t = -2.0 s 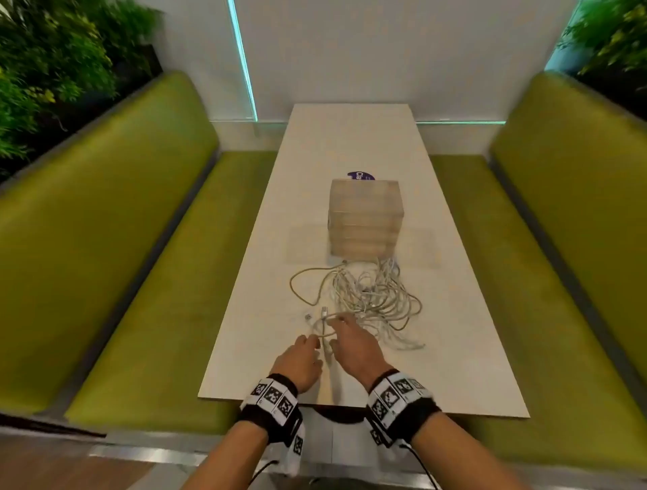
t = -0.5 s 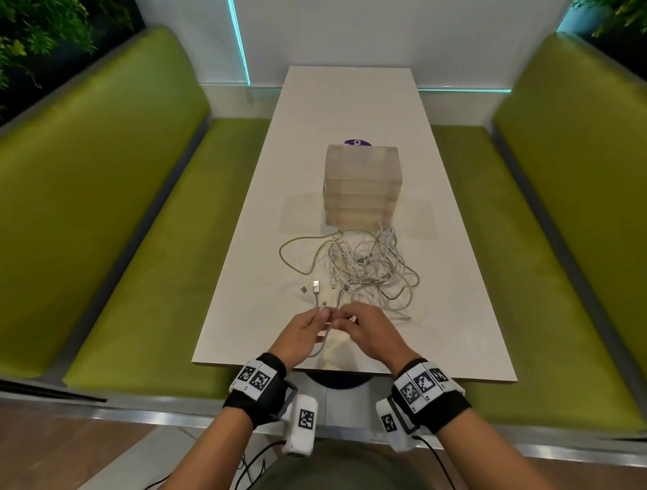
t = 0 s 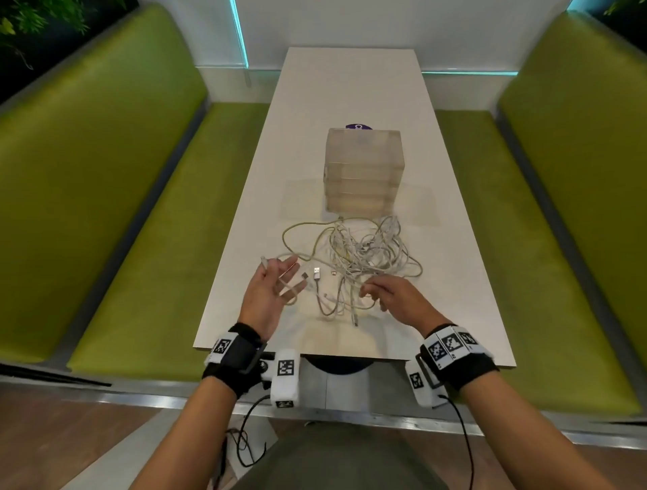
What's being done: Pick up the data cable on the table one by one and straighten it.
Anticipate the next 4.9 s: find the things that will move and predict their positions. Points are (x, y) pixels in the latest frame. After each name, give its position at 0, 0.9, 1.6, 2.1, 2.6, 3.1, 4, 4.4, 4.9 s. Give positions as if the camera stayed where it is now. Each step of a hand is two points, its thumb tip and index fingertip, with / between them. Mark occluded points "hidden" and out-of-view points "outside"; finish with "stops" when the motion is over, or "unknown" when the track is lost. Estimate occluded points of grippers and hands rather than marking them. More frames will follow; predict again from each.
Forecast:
bunch of grey and white data cables: (288, 278) (306, 270) (331, 275) (281, 265) (338, 260) (302, 246) (291, 248) (332, 327) (330, 321)
tangle of white data cables: (366, 255) (363, 256) (365, 254) (358, 265) (358, 258) (355, 257) (350, 256) (378, 257) (378, 257)
left hand: (274, 259)/(287, 267) (303, 270)/(310, 275) (330, 261)/(336, 273) (244, 241)/(261, 241) (340, 260)/(334, 269) (315, 240)/(308, 254) (301, 240)/(297, 256) (342, 335)/(330, 335) (313, 331)/(322, 284)
right hand: (367, 286)/(363, 297) (372, 270)/(370, 281) (349, 281)/(351, 288) (377, 255)/(373, 259) (364, 260)/(361, 266) (362, 247)/(357, 249) (372, 260)/(368, 257) (353, 319)/(347, 314) (357, 340)/(359, 339)

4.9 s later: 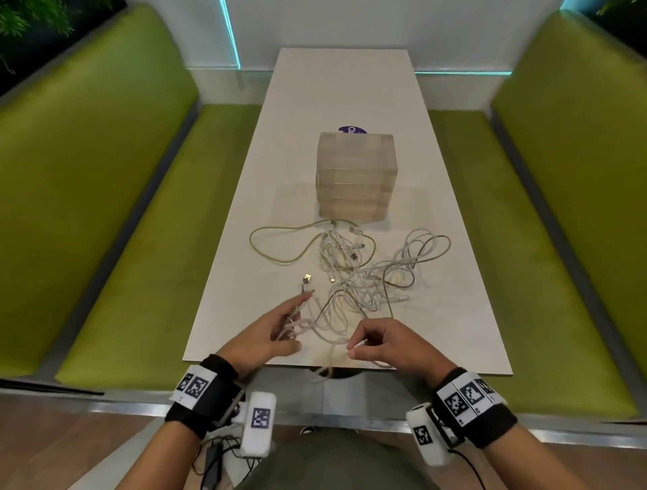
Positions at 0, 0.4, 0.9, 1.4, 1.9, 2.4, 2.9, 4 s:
bunch of grey and white data cables: (321, 333) (336, 343) (312, 351) (281, 343) (277, 333) (285, 327) (258, 310) (252, 297)
left hand: (304, 345)/(313, 296) (292, 326)/(313, 298) (290, 295)/(301, 296) (270, 292)/(276, 290) (279, 296)/(285, 304) (271, 288)/(290, 285) (231, 272)/(246, 280) (219, 257)/(230, 266)
right hand: (350, 354)/(352, 351) (333, 405)/(331, 388) (321, 366)/(322, 373) (303, 324)/(304, 314) (316, 303)/(315, 304) (315, 328)/(312, 329) (351, 278)/(351, 290) (359, 271)/(351, 282)

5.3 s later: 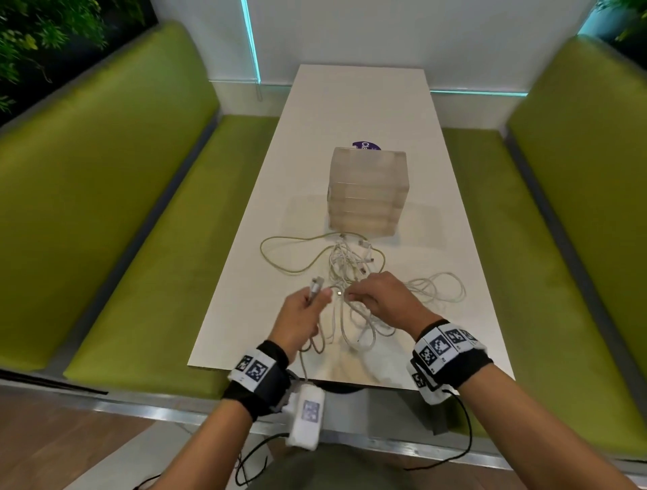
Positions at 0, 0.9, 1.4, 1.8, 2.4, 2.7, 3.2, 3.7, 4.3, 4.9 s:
bunch of grey and white data cables: (311, 318) (305, 313) (317, 307) (295, 308) (302, 336) (308, 345) (279, 344) (296, 345) (302, 348) (292, 334)
tangle of white data cables: (362, 283) (352, 278) (352, 273) (349, 281) (358, 290) stops
left hand: (328, 288)/(328, 303) (313, 282)/(313, 296) (326, 276)/(326, 288) (304, 285)/(302, 299) (308, 301)/(312, 309) (313, 306)/(317, 317) (272, 281)/(284, 286) (302, 291)/(311, 296) (301, 295)/(309, 302) (288, 278)/(300, 285)
right hand: (353, 296)/(348, 301) (355, 294)/(349, 295) (347, 298)/(346, 299) (355, 291)/(352, 290) (342, 324)/(326, 299) (330, 329)/(325, 330) (339, 409)/(331, 396) (320, 339)/(334, 337) (337, 332)/(340, 329) (289, 355)/(292, 370)

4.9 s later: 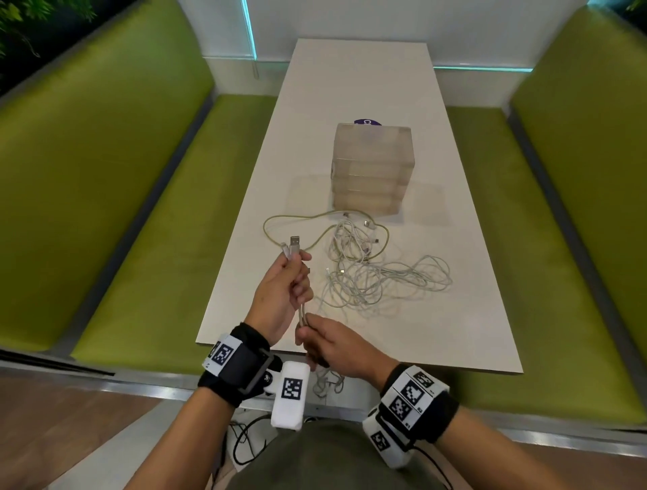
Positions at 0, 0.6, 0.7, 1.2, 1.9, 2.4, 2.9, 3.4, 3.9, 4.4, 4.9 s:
bunch of grey and white data cables: (301, 308) (270, 314) (269, 314) (277, 311) (287, 311) (251, 291) (311, 279) (244, 274) (319, 268) (245, 277) (318, 273)
tangle of white data cables: (369, 267) (369, 267) (369, 267) (369, 267) (369, 267) (358, 264) (347, 252) (356, 257) (350, 248) (352, 256) (352, 247)
left hand: (296, 253)/(309, 260) (254, 263)/(265, 269) (258, 267)/(270, 266) (279, 275)/(288, 281) (288, 272)/(298, 276) (233, 246)/(244, 244) (330, 253)/(332, 248) (232, 222)/(238, 231) (338, 258)/(328, 275) (243, 234)/(250, 246) (338, 267)/(329, 280)
right hand: (298, 329)/(301, 344) (301, 303)/(298, 298) (305, 319)/(307, 310) (338, 295)/(329, 289) (309, 304)/(298, 297) (345, 250)/(346, 262) (325, 256)/(317, 255) (357, 259)/(363, 269) (341, 258)/(336, 259) (356, 264)/(358, 269) (341, 263)/(345, 274)

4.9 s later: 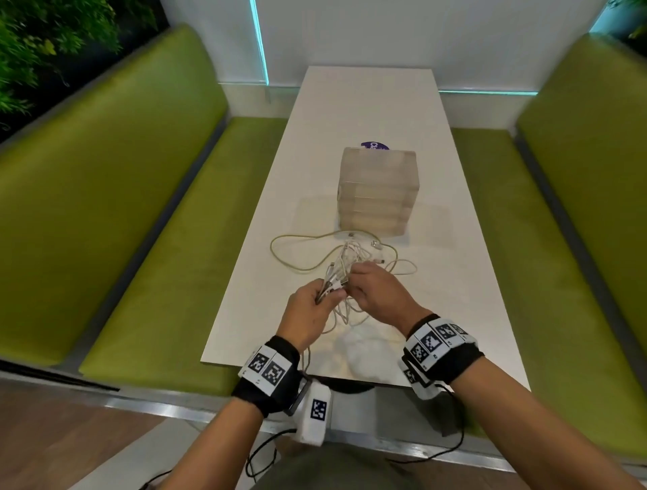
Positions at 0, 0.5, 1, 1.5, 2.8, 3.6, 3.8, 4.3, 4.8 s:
bunch of grey and white data cables: (322, 295) (287, 303) (322, 290) (299, 294) (317, 335) (288, 335) (287, 334) (296, 330) (290, 332)
tangle of white data cables: (356, 271) (358, 280) (358, 276) (357, 277) (377, 282) stops
left hand: (343, 290)/(334, 302) (301, 272)/(287, 292) (341, 279)/(338, 285) (315, 265)/(309, 280) (332, 327)/(322, 333) (292, 285)/(298, 307) (288, 280)/(295, 302) (300, 277)/(306, 298) (293, 287)/(303, 297)
right hand: (346, 285)/(349, 296) (367, 281)/(365, 276) (345, 279)/(335, 271) (347, 286)/(346, 264) (337, 328)/(327, 326) (353, 406)/(347, 381) (350, 410)/(345, 388) (324, 367)/(319, 363) (347, 312)/(343, 310)

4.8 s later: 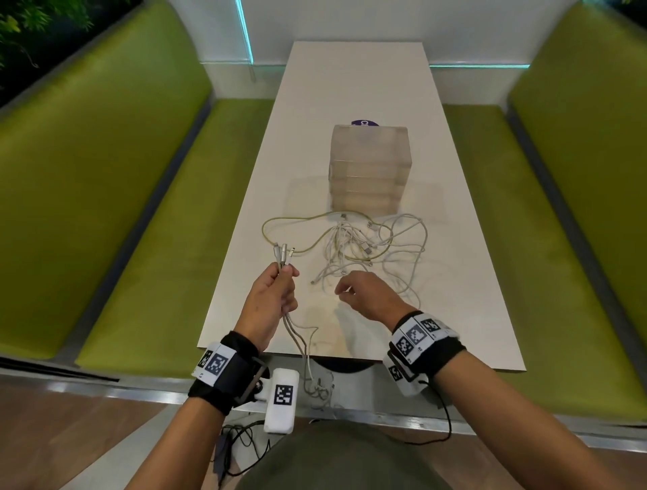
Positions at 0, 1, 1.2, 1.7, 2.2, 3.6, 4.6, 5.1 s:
bunch of grey and white data cables: (286, 313) (281, 302) (285, 304) (307, 289) (303, 289) (301, 276) (285, 277) (298, 280)
tangle of white data cables: (370, 253) (363, 248) (359, 248) (375, 245) (375, 245) (365, 242) (347, 241) (347, 243)
left hand: (287, 268)/(297, 277) (286, 267)/(291, 274) (284, 263)/(293, 271) (309, 258)/(322, 256) (302, 255)/(313, 258) (315, 251)/(317, 261) (294, 249)/(301, 254) (305, 237)/(313, 251)
right hand: (342, 292)/(338, 290) (337, 274)/(335, 274) (351, 240)/(353, 239) (315, 277)/(316, 273) (310, 285)/(317, 282) (323, 254)/(322, 247) (347, 251)/(335, 241) (345, 260)/(330, 249)

